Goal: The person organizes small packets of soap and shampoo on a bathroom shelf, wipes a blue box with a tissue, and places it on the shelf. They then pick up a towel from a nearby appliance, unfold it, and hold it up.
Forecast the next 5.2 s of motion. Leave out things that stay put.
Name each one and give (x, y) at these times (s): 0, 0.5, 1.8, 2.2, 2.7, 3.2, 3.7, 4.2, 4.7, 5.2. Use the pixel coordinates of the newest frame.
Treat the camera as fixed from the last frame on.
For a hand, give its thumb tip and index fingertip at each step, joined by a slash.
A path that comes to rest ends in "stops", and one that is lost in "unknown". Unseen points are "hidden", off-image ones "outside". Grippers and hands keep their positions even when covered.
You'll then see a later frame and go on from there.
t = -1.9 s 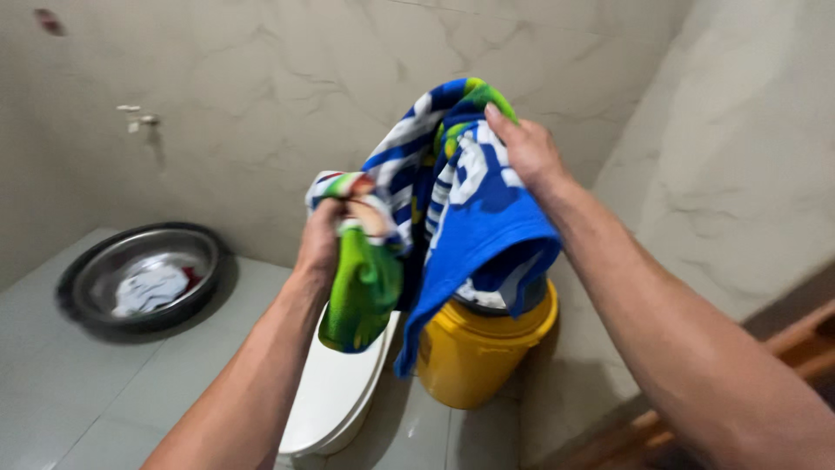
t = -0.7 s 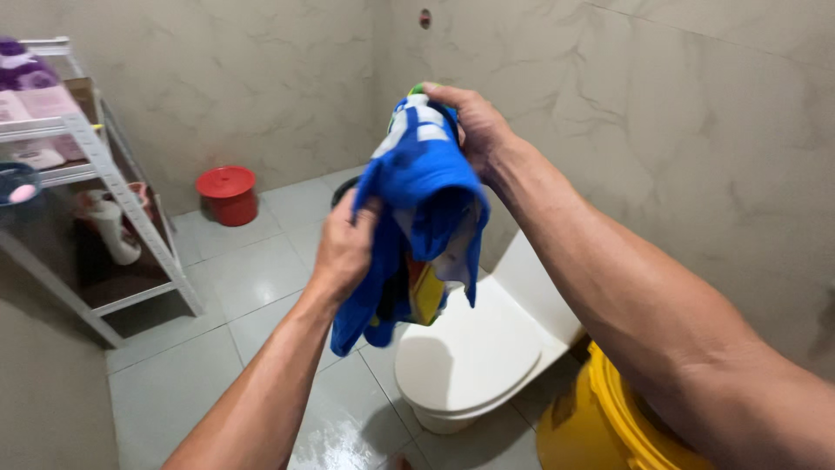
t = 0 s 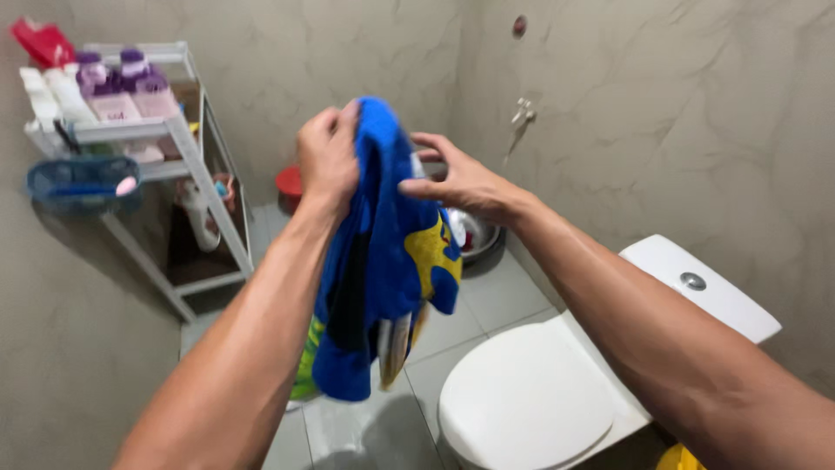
blue cartoon frog towel: (381, 248) (347, 223) (305, 183) (342, 162) (386, 181) (380, 215) (401, 169) (380, 187) (394, 163) (349, 210)
left hand: (351, 108)/(353, 143) (322, 134)/(307, 114) (306, 69)/(303, 74) (272, 146)/(268, 133) (352, 132)/(367, 146) (244, 186)/(208, 193) (376, 180)/(377, 179) (379, 72)/(385, 61) (364, 159)/(371, 152) (369, 76)/(380, 82)
right hand: (412, 186)/(419, 149) (401, 106)/(395, 109) (358, 106)/(353, 108) (388, 49)/(382, 53) (391, 75)/(385, 81) (496, 42)/(490, 51) outside (387, 148)/(422, 108) (433, 64)/(428, 63) (368, 118)/(372, 100)

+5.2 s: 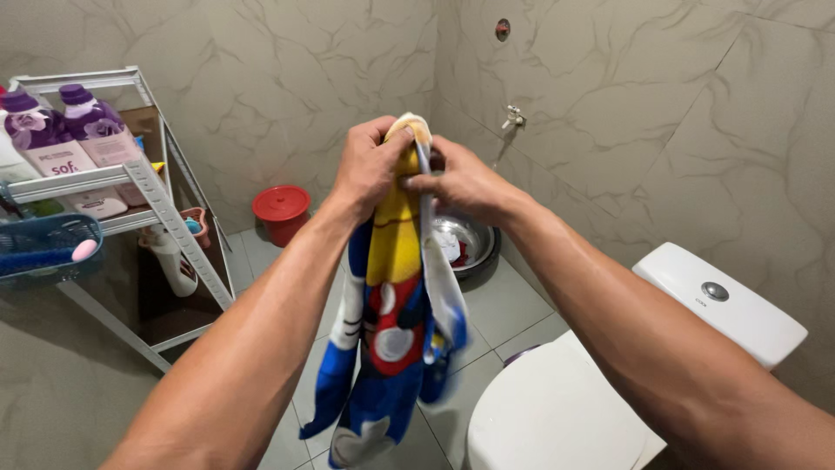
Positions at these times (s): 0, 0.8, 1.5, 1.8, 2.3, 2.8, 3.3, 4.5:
blue cartoon frog towel: (391, 294) (412, 267) (383, 280) (376, 275) (367, 285) (368, 285) (345, 260) (425, 248)
left hand: (404, 130)/(416, 135) (337, 240)/(346, 245) (205, 216)/(214, 207) (219, 189)/(240, 181) (381, 214)/(379, 198) (321, 158)/(343, 153) (323, 162)/(366, 163) (232, 257)/(225, 262)
right hand: (409, 183)/(405, 155) (469, 80)/(456, 100) (543, 188)/(537, 185) (512, 205)/(498, 199) (386, 196)/(399, 198) (447, 298)/(443, 296) (397, 285)/(390, 228) (568, 123)/(575, 132)

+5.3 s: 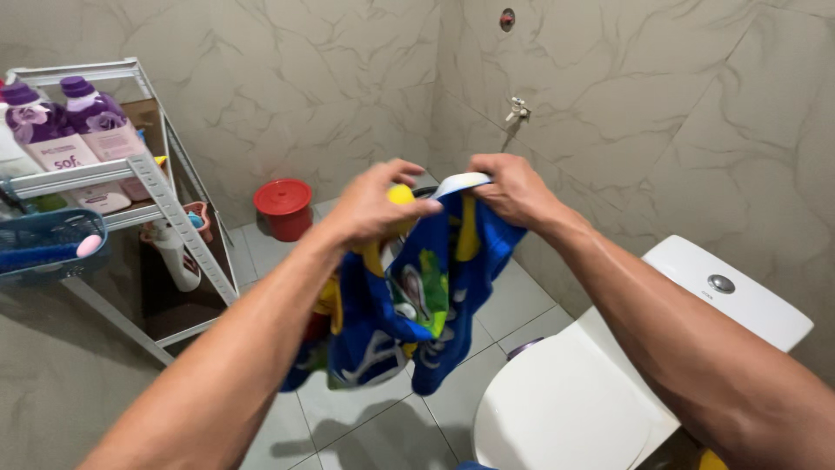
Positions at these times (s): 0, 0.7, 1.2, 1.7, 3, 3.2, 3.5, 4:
blue cartoon frog towel: (398, 287) (434, 272) (418, 284) (412, 284) (410, 296) (410, 289) (406, 283) (414, 276)
left hand: (434, 204)/(417, 176) (424, 192)/(423, 187) (298, 207)/(304, 207) (218, 196)/(224, 197) (234, 252)/(223, 264) (229, 261)/(215, 270) (204, 228)/(196, 236) (210, 227)/(188, 258)
right hand: (467, 186)/(474, 183) (490, 174)/(485, 166) (569, 162)/(562, 150) (603, 179)/(604, 166) (625, 172)/(622, 167) (622, 157)/(619, 157) (613, 155)/(604, 150) (643, 162)/(639, 151)

